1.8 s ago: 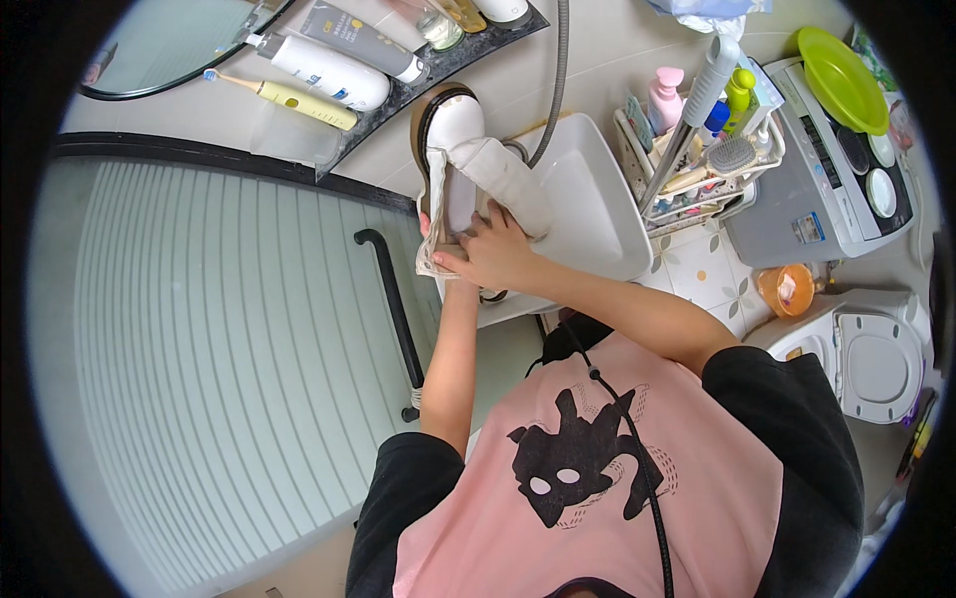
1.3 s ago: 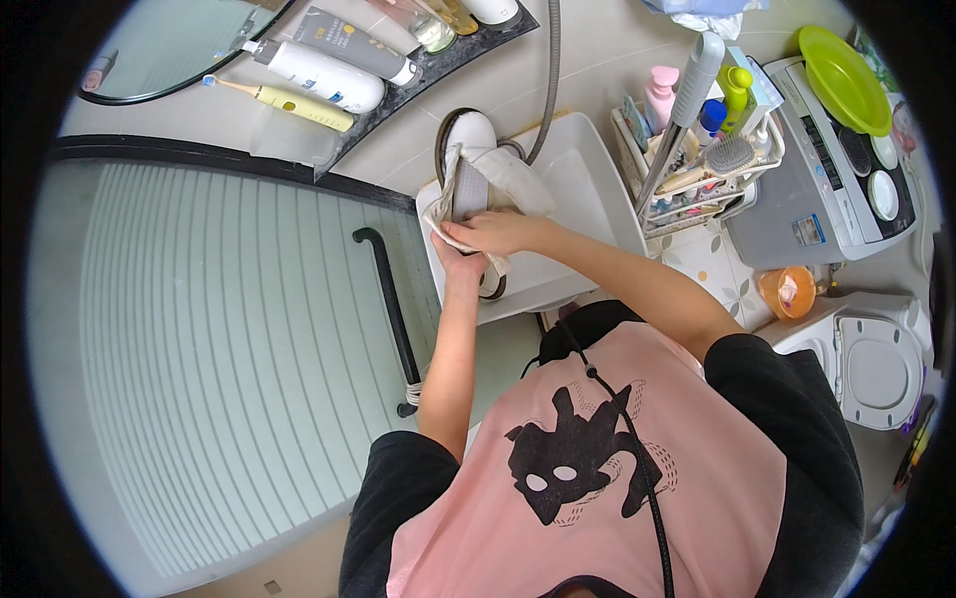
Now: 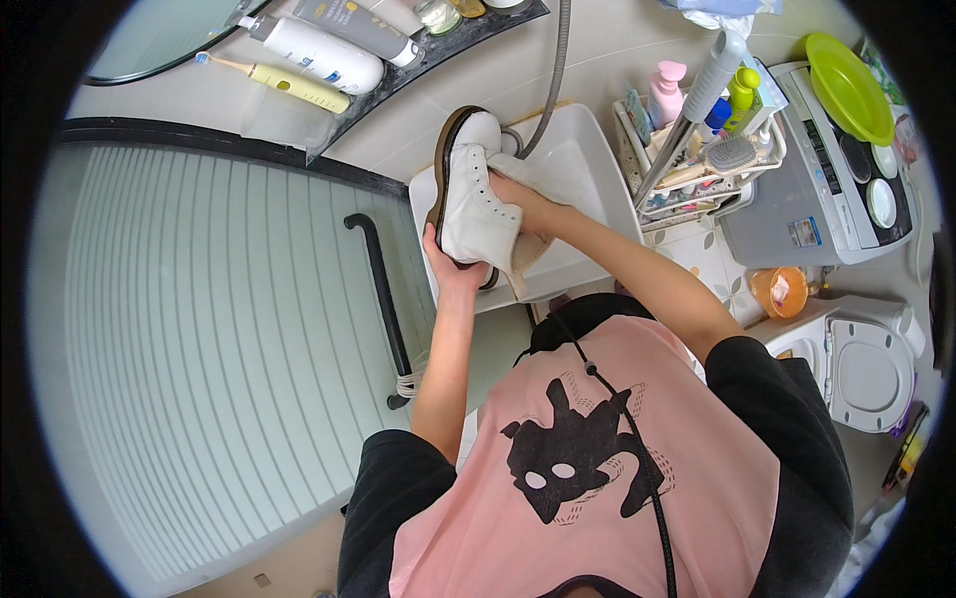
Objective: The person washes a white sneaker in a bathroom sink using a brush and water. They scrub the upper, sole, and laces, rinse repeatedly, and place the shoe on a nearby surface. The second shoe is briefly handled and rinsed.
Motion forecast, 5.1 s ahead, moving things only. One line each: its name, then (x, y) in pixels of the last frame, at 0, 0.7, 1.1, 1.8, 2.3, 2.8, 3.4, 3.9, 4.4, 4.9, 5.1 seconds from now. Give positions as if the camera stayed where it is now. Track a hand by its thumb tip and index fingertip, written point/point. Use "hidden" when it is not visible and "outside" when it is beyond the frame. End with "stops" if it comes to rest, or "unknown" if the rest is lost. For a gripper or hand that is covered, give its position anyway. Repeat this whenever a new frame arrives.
white boot with brown sole: (475, 194) (475, 195) (465, 197) (460, 200) (491, 170) (513, 157) (469, 153) (486, 157) (517, 138) (498, 146) (497, 147)
left hand: (427, 223)/(462, 205) (426, 219)/(448, 201) (410, 223)/(435, 200) (398, 219)/(416, 199) (471, 217)/(431, 175) (532, 233)/(503, 203) (412, 194)/(419, 172) (433, 194)/(438, 176) (499, 222)/(403, 178) (485, 209)/(436, 182) (483, 205)/(438, 181)
right hand: (475, 213)/(461, 172) (487, 219)/(474, 194) (540, 188)/(518, 181) (529, 169)/(520, 158) (545, 132)/(506, 126) (520, 113)/(491, 119) (498, 124)/(473, 143) (488, 164)/(471, 194) (494, 136)/(480, 142) (494, 142)/(489, 137) (496, 144)/(490, 142)

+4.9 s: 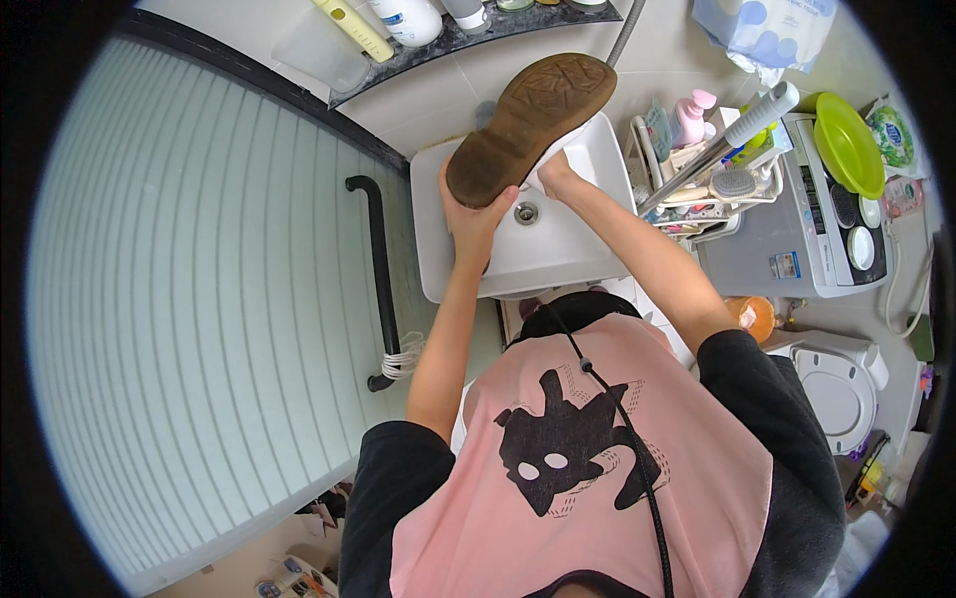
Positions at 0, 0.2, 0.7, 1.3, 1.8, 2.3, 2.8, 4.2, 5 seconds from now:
white boot with brown sole: (530, 132) (529, 133) (531, 138) (553, 149) (555, 150) (556, 154) (532, 158) (484, 162) (451, 204)
left hand: (514, 189)/(466, 153) (511, 185)/(465, 154) (506, 190)/(467, 160) (516, 201)/(485, 164) (519, 190)/(493, 159) (517, 195)/(495, 165) (488, 189)/(475, 170) (424, 207)/(439, 186) (411, 262)/(419, 240)
right hand: (523, 128)/(515, 124) (525, 131)/(515, 129) (545, 157)/(519, 174) (554, 147)/(534, 146) (559, 143)/(539, 140) (563, 149)/(542, 146) (564, 176)/(546, 184) (602, 175)/(583, 167) (522, 130)/(508, 130)

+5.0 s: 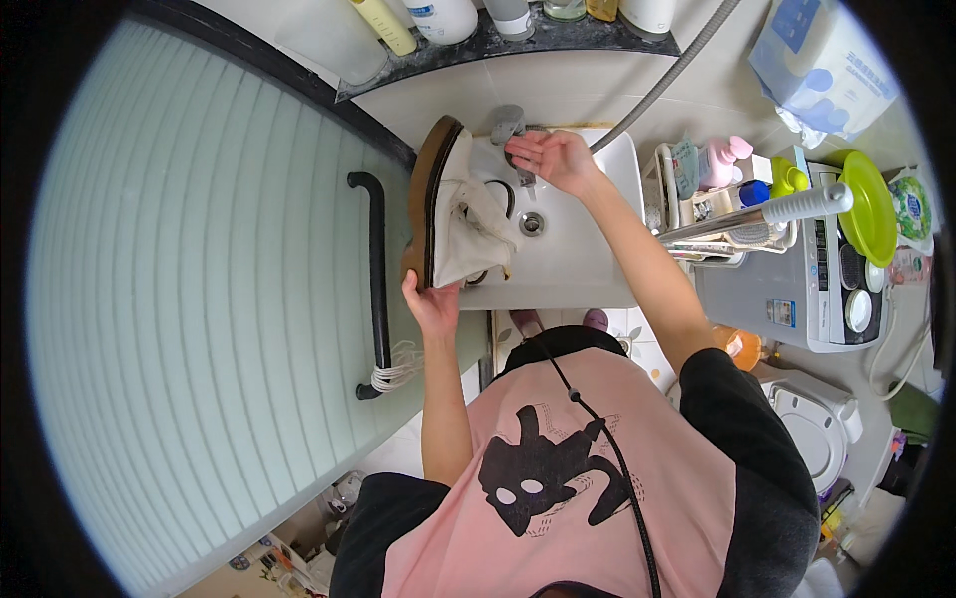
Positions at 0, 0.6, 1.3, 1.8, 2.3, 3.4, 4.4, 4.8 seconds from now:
white boot with brown sole: (457, 212) (454, 214) (457, 210) (459, 206) (468, 203) (538, 196) (594, 214) (604, 221)
left hand: (408, 271)/(419, 246) (400, 274)/(414, 249) (402, 269)/(415, 242) (407, 262)/(418, 239) (418, 255)/(428, 233) (442, 197)/(493, 191) (471, 178)/(503, 184) (487, 140)/(506, 170)
right hand: (543, 144)/(528, 141) (513, 193)/(511, 210) (512, 181)/(524, 197) (548, 205)/(553, 209) (525, 178)/(515, 177) (597, 172)/(585, 177) (613, 205)/(607, 185) (620, 221)/(618, 201)

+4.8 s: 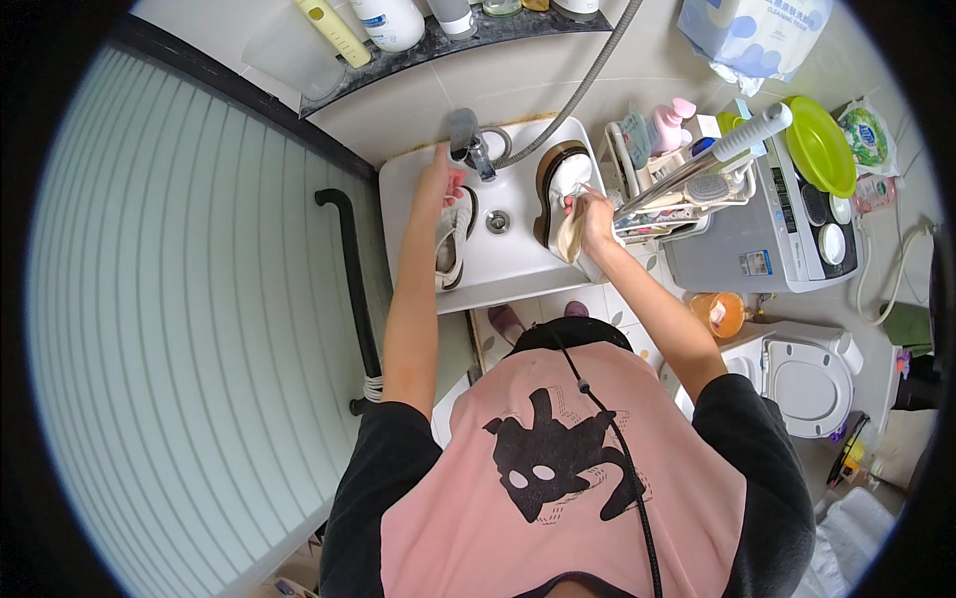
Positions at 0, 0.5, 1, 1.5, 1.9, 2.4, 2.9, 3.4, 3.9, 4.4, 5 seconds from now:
white boot with brown sole: (566, 203) (569, 207) (578, 217) (574, 212) (569, 213) (564, 213) (558, 212) (550, 228) (530, 220) (525, 218) (526, 213)
left hand: (444, 143)/(465, 170) (459, 181)/(485, 185) (515, 179)/(517, 196) (480, 200)/(480, 199) (458, 138)/(467, 165) (508, 236)/(502, 226) (587, 240)/(537, 234) (519, 226)/(517, 231) (501, 219)/(501, 227) stops
right hand: (582, 200)/(576, 182) (587, 205)/(583, 189) (594, 216)/(592, 200) (590, 212)/(588, 198) (587, 214)/(585, 200) (576, 212)/(574, 198) (565, 208)/(562, 196) (571, 210)/(573, 211) (553, 197)/(555, 189) (538, 196)/(530, 200) (548, 213)/(532, 204)

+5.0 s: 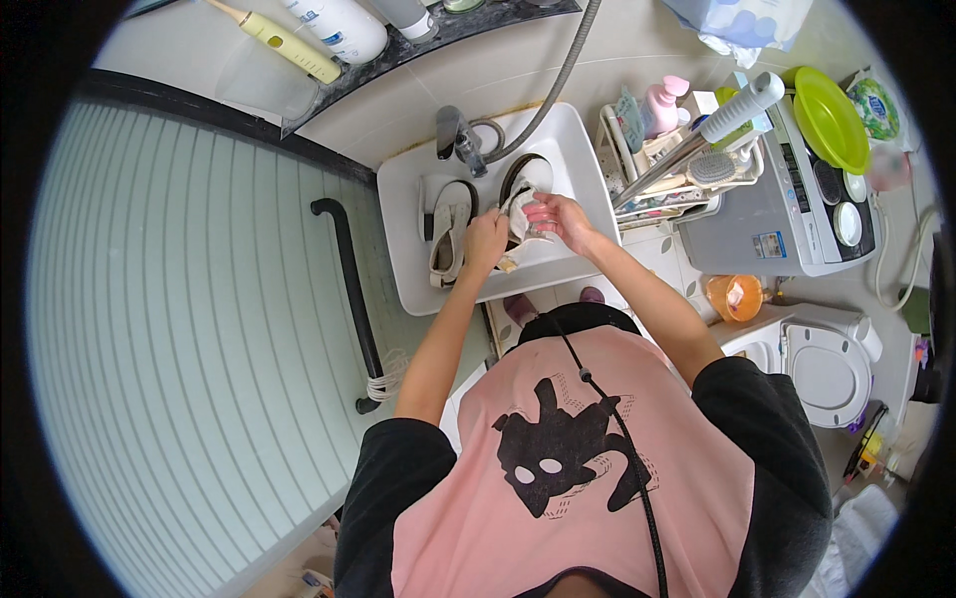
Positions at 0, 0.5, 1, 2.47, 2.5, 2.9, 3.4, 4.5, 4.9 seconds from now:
white boot with brown sole: (524, 206) (533, 203) (512, 201) (532, 213) (532, 213) (521, 204) (522, 186) (485, 169) (481, 200)
left hand: (502, 216)/(500, 225) (501, 216)/(499, 226) (487, 230)/(487, 238) (515, 235)/(515, 227) (515, 236)/(515, 227) (510, 247)/(507, 227) (478, 225)/(454, 180) (476, 240)/(428, 201) (446, 257)/(459, 231)
right hand: (546, 205)/(531, 197) (541, 204)/(526, 204) (583, 171)/(517, 189) (546, 177)/(532, 199) (545, 177)/(532, 199) (551, 179)/(538, 186) (555, 169)/(541, 157) (561, 199)/(552, 194) (562, 207)/(543, 204)

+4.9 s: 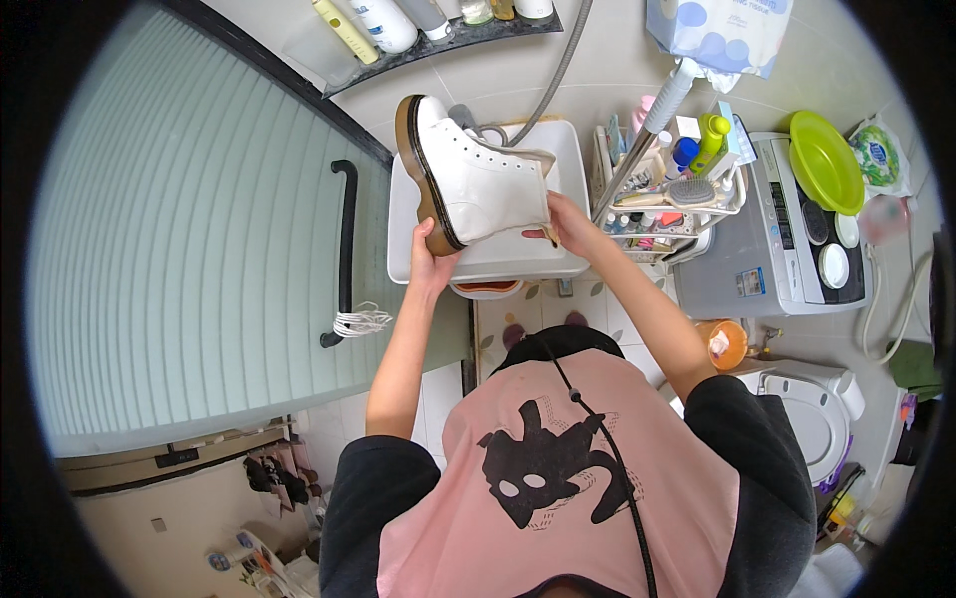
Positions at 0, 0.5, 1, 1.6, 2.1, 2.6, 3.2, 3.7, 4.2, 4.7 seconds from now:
white boot with brown sole: (468, 179) (462, 174) (496, 207) (542, 237) (537, 249) (776, 320) (872, 291) (860, 289) (859, 283) (868, 284)
left hand: (427, 219)/(446, 205) (445, 214)/(474, 201) (459, 175)/(465, 179) (529, 217)/(525, 215) (556, 224)/(557, 219) (734, 301)/(744, 265) (801, 294)/(809, 274) (796, 278)/(802, 262) (802, 291)/(808, 275) (769, 287)/(775, 271)
right hand: (535, 196)/(521, 194) (485, 151)/(474, 149) (525, 177)/(524, 173) (557, 214)/(557, 213) (566, 226)/(568, 218) (818, 323)/(818, 300) (889, 303)/(892, 294) (874, 306)/(876, 297) (873, 299)/(874, 291) (876, 305)/(869, 290)

